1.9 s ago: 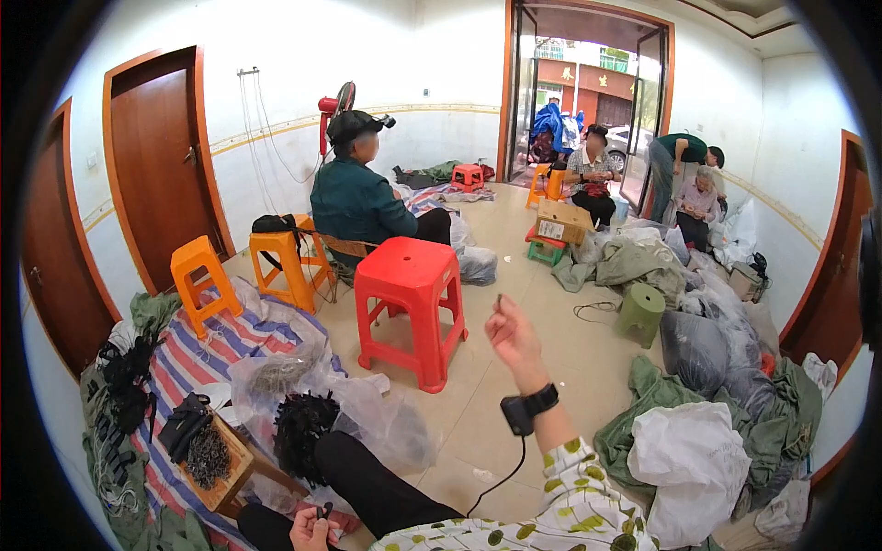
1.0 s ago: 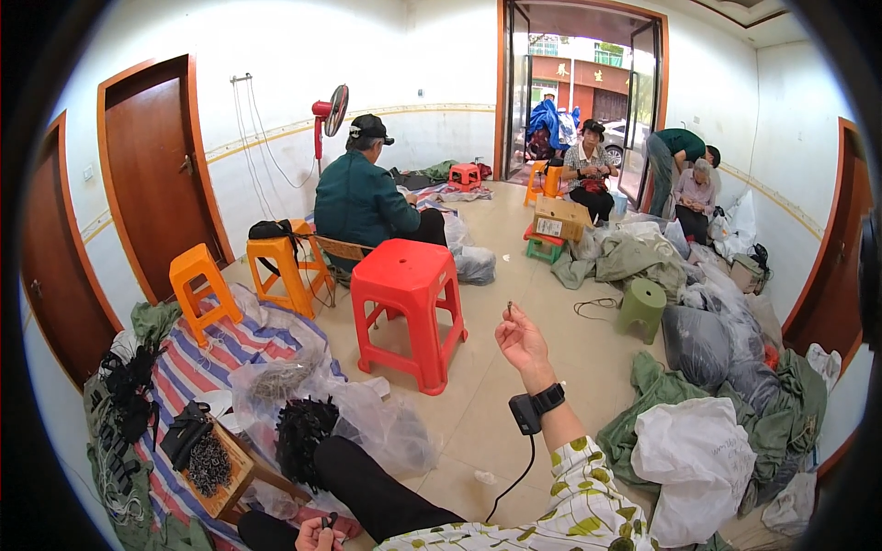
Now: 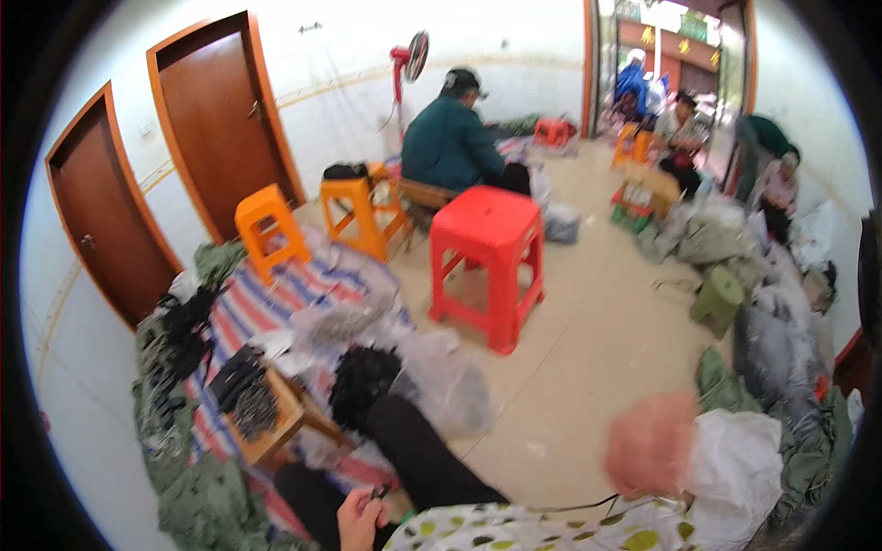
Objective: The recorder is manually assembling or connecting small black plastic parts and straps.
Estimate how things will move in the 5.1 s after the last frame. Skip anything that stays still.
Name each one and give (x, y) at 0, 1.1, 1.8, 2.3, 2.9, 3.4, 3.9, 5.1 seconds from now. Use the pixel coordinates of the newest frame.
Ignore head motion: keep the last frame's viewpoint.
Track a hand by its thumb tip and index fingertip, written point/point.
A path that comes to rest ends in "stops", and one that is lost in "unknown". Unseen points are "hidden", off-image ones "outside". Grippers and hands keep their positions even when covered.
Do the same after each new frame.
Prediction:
short black strap: (379, 492) (374, 497) (360, 497) (371, 492) (390, 508) stops
small metal buckle: hidden (398, 480) (362, 485) (382, 478) (394, 498) (392, 507) (388, 499) (395, 506)
left hand: (378, 502)/(378, 493) (376, 507)/(376, 491) (359, 506)/(361, 493) (370, 506)/(367, 486) (387, 518)/(387, 501) (386, 523)/(390, 512) (387, 521)/(388, 510) (388, 525)/(384, 503)
right hand: (654, 453)/(639, 462) (402, 477)/(394, 473) (370, 481)/(364, 481) (386, 473)/(377, 470) (395, 493)/(387, 491) (397, 506)/(386, 503) (391, 493)/(392, 494) (396, 503)/(397, 506)

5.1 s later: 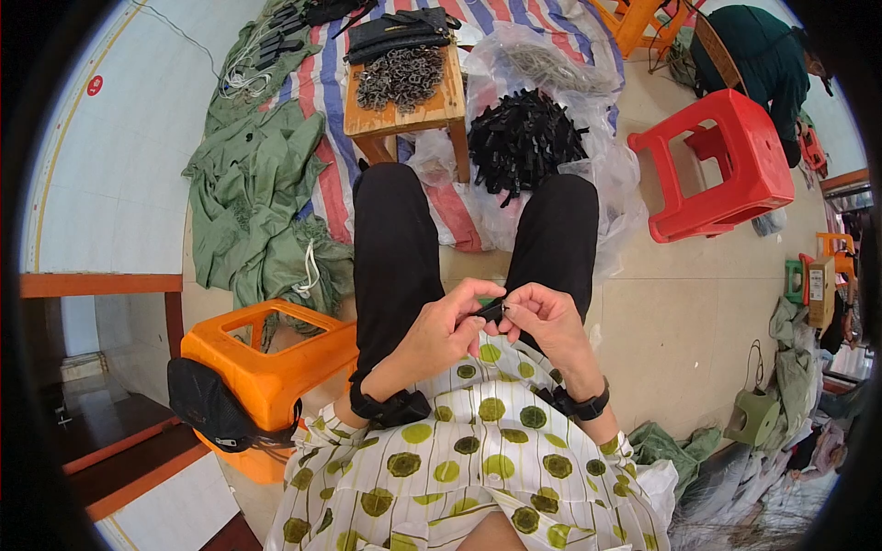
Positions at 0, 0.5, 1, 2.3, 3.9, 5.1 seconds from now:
short black strap: (489, 311) (494, 332) (459, 317) (458, 301) (505, 320) (471, 310)
small metal buckle: (503, 307) (509, 332) hidden hidden hidden hidden
left hand: (477, 322)/(498, 296) (479, 340)/(507, 321) (473, 324)/(470, 313) (461, 299)/(456, 296) (559, 311)/(564, 308) (489, 319)/(480, 305)
right hand: (509, 307)/(505, 309) (514, 331)/(512, 334) (483, 318)/(475, 325) unknown

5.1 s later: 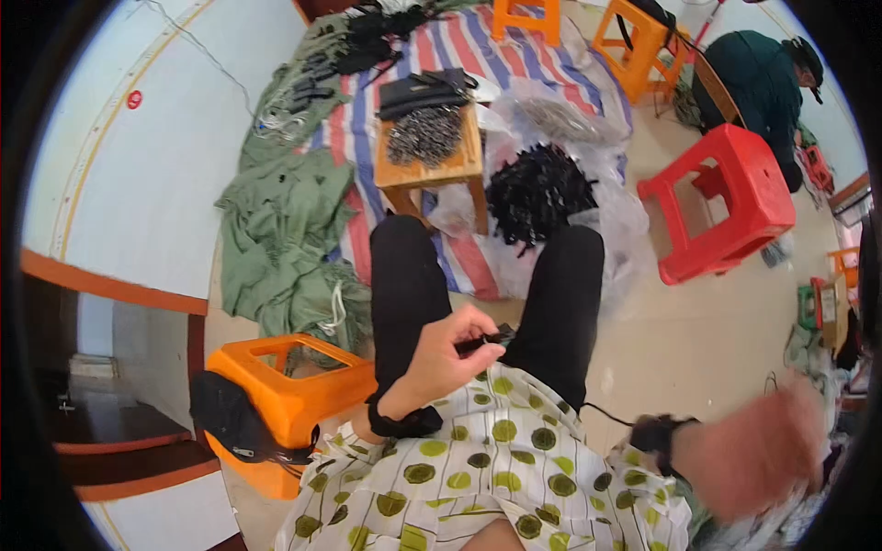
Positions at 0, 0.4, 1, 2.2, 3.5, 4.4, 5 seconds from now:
short black strap: (482, 342) (502, 346) (500, 350) (507, 363) (498, 320) (517, 326) (518, 322)
small metal buckle: hidden hidden (512, 349) hidden hidden (506, 330) (506, 325)
left hand: (499, 350)/(491, 337) (519, 355)/(507, 338) (513, 355)/(504, 342) (533, 375)/(523, 357) (519, 323)/(512, 305) (507, 330)/(519, 324) (505, 325)/(516, 318)
right hand: (713, 382)/(722, 340) (523, 342)/(525, 349) (525, 339)/(526, 353) (534, 353)/(533, 372) (520, 315)/(520, 304) (535, 315)/(528, 312) (536, 311)/(527, 307)

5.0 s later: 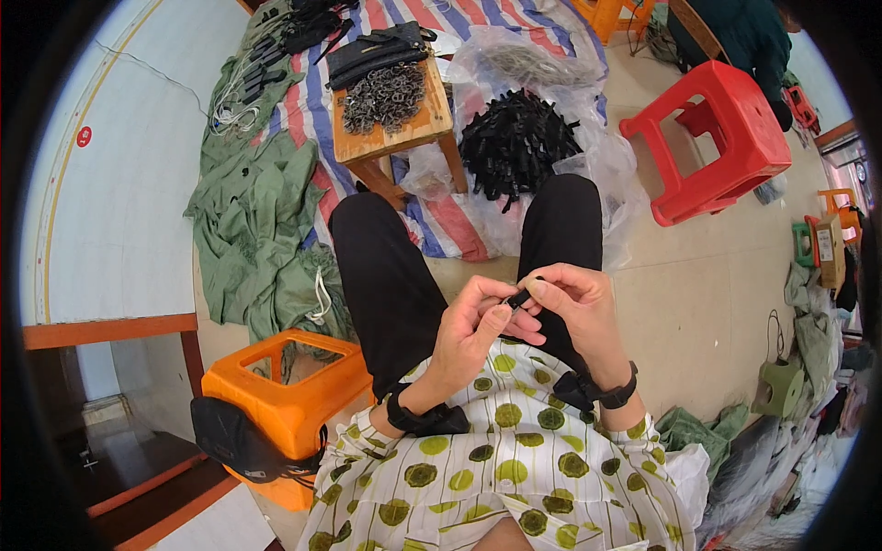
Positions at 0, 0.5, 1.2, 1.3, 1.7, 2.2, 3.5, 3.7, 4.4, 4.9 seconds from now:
short black strap: (517, 299) (519, 298) (522, 323) (522, 319) (522, 312) (514, 301) hidden hidden (508, 320) (504, 322)
small metal buckle: (504, 304) (510, 303) (526, 326) (525, 323) (520, 322) (509, 306) hidden hidden (511, 301) (504, 307)
left hand: (504, 306)/(514, 295) (512, 307)/(520, 295) (517, 318)/(529, 305) (517, 319)/(526, 308) (515, 321)/(520, 312) (510, 311)/(515, 304) (498, 309)/(501, 305) (500, 306)/(501, 305) (496, 297)/(510, 296) (507, 317)/(515, 299)
right hand: (536, 285)/(525, 280) (543, 280)/(530, 282) (542, 287)/(528, 292) (542, 284)/(527, 291) (538, 285)/(525, 294) (530, 282)/(518, 284) (514, 299)/(511, 290) (510, 310)/(509, 302) (526, 301)/(524, 291) (523, 322)/(526, 313)

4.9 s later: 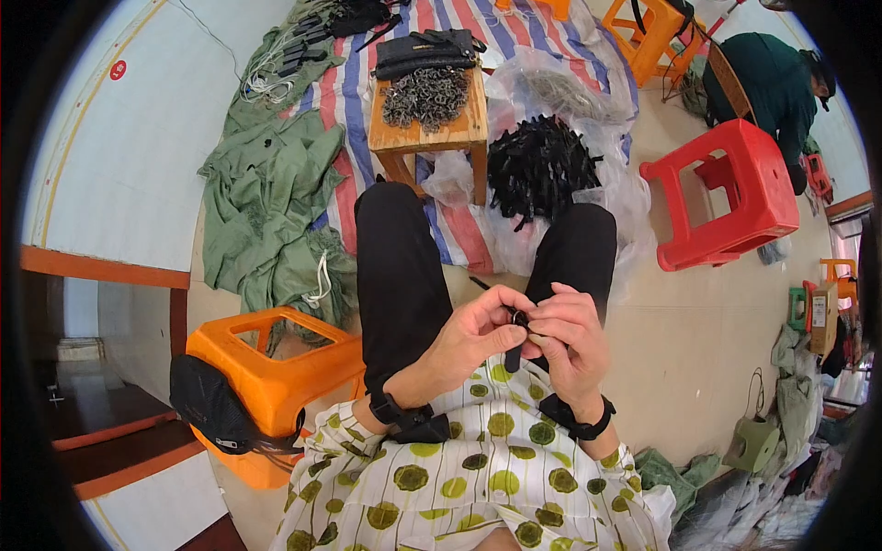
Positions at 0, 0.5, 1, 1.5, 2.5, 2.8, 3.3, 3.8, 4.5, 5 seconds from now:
short black strap: (515, 331) (515, 337) (519, 342) (518, 319) (520, 316) (521, 318) (517, 317) (504, 314) (501, 321) (513, 317)
small metal buckle: (517, 317) (523, 338) (523, 345) (525, 324) (517, 328) (517, 330) (512, 329) (507, 316) (509, 320) (507, 325)
left hand: (519, 326)/(528, 311) (531, 351)/(524, 330) (529, 355)/(521, 340) (515, 318)/(526, 309) (505, 323)/(511, 323) (505, 325)/(506, 323) (504, 326)/(505, 319) (500, 321)/(503, 305) (500, 326)/(504, 310) (504, 326)/(504, 314)
right hand: (534, 333)/(538, 325) (555, 330)/(551, 325) (557, 329)/(549, 327) (537, 312)/(537, 309) (544, 301)/(531, 301) (542, 306)/(530, 302) (538, 306)/(528, 302) (534, 303)/(529, 302) (518, 318)/(519, 309) (540, 300)/(524, 304)

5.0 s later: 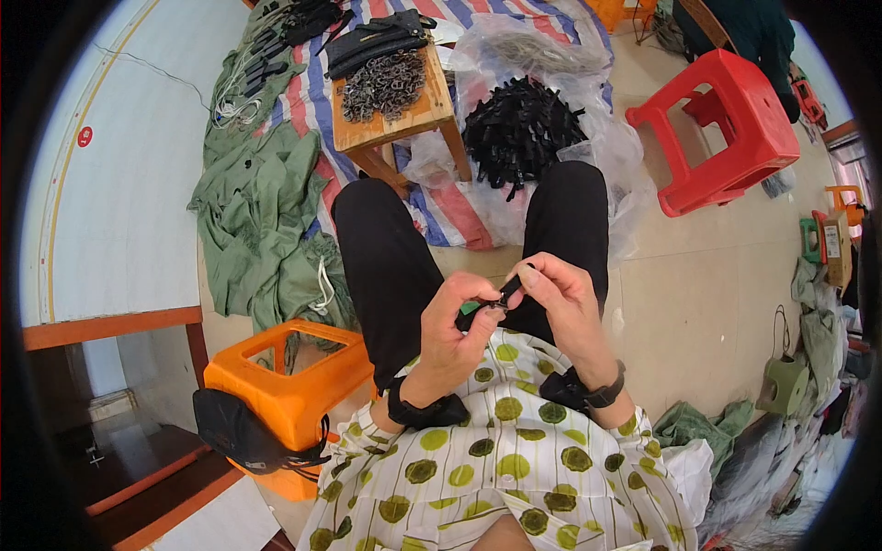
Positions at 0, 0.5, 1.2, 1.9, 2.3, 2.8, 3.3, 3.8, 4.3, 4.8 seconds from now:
short black strap: (502, 296) (503, 293) (503, 291) (500, 292) (499, 301) (500, 298) (499, 300) (492, 300) (493, 297) (483, 309)
left hand: (495, 306)/(492, 295) (493, 309)/(494, 300) (491, 310)/(487, 300) (488, 306)/(483, 297) (488, 314)/(481, 300) (489, 314)/(483, 302) (488, 317)/(482, 306) (484, 314)/(477, 306) (480, 318)/(476, 307) (477, 314)/(474, 305)
right hand: (527, 274)/(511, 281) (521, 280)/(510, 279) (519, 283)/(508, 284) (515, 282)/(507, 280) (514, 297)/(507, 287) (507, 308)/(507, 285) (508, 302)/(504, 281) (507, 293)/(500, 278) (502, 304)/(496, 285) (504, 306)/(495, 294)

